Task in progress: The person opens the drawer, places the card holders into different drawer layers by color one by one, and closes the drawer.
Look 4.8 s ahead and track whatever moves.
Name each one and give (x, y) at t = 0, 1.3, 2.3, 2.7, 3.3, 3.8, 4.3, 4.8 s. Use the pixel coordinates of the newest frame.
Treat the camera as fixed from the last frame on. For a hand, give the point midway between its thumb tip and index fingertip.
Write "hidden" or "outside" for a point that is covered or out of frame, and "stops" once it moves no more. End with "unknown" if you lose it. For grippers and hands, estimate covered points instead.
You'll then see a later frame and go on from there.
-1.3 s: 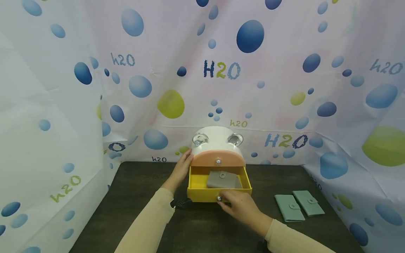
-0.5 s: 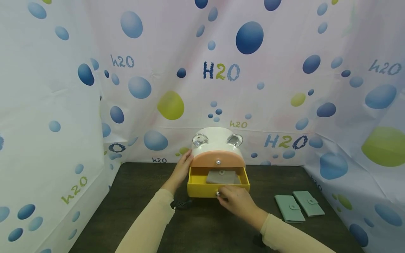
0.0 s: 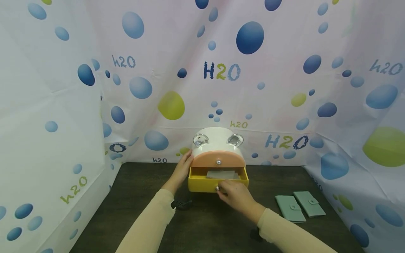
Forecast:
right hand: (217, 191) (217, 180) (217, 179) (219, 179) (219, 188) stops

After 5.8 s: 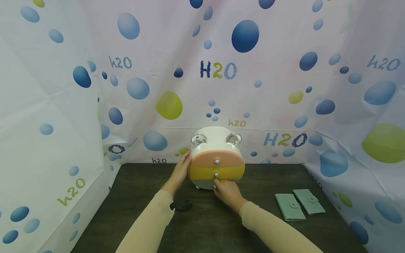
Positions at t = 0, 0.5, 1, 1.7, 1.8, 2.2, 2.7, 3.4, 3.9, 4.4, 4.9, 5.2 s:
pale green plastic drawer: (216, 185) (216, 185) (216, 186) (216, 189) (217, 189) (218, 192) (218, 194) stops
right hand: (215, 187) (215, 188) (216, 191) (216, 197) (217, 198) (218, 202) (218, 208) (219, 213) (219, 215) (219, 216) (219, 214) (221, 209)

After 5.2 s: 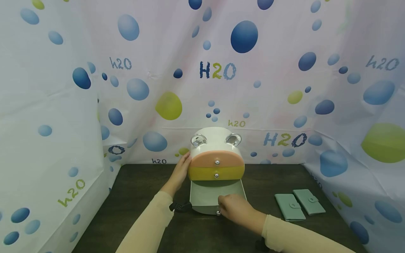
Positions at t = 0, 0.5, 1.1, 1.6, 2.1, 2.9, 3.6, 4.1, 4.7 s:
right hand: (221, 209) (232, 196) (255, 190) (271, 191) (279, 193) (285, 199) (287, 204) stops

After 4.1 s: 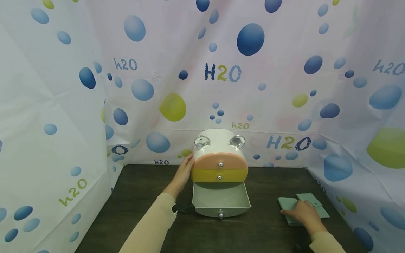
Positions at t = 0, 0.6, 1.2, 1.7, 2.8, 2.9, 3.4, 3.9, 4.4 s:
mint green card holder: (293, 212) (291, 210) (294, 208) (295, 205) (295, 192) (294, 190) (287, 183) (278, 177) (271, 174)
right hand: (290, 211) (288, 210) (291, 206) (293, 203) (293, 187) (292, 186) (284, 180) (274, 174) (266, 170)

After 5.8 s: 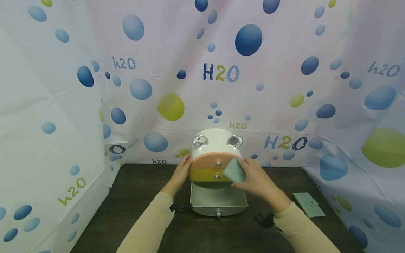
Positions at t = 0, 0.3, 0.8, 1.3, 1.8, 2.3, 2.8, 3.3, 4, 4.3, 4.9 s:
mint green card holder: (239, 174) (235, 178) (231, 183) (230, 186) (229, 188) (229, 189) (218, 199) stops
right hand: (235, 172) (230, 176) (226, 181) (223, 185) (223, 188) (223, 190) (222, 190) (223, 190) (228, 190) (232, 189) (243, 188)

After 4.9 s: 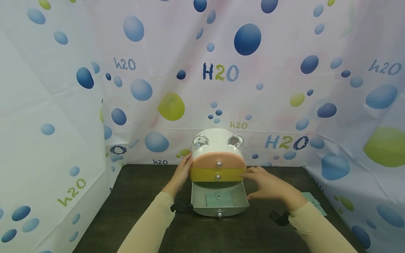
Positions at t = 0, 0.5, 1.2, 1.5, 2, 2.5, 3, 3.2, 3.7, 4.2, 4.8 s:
right hand: (243, 188) (256, 187) (273, 187) (279, 186) (292, 184) (300, 186) (307, 189) (309, 192) (309, 197) (307, 199) (305, 201)

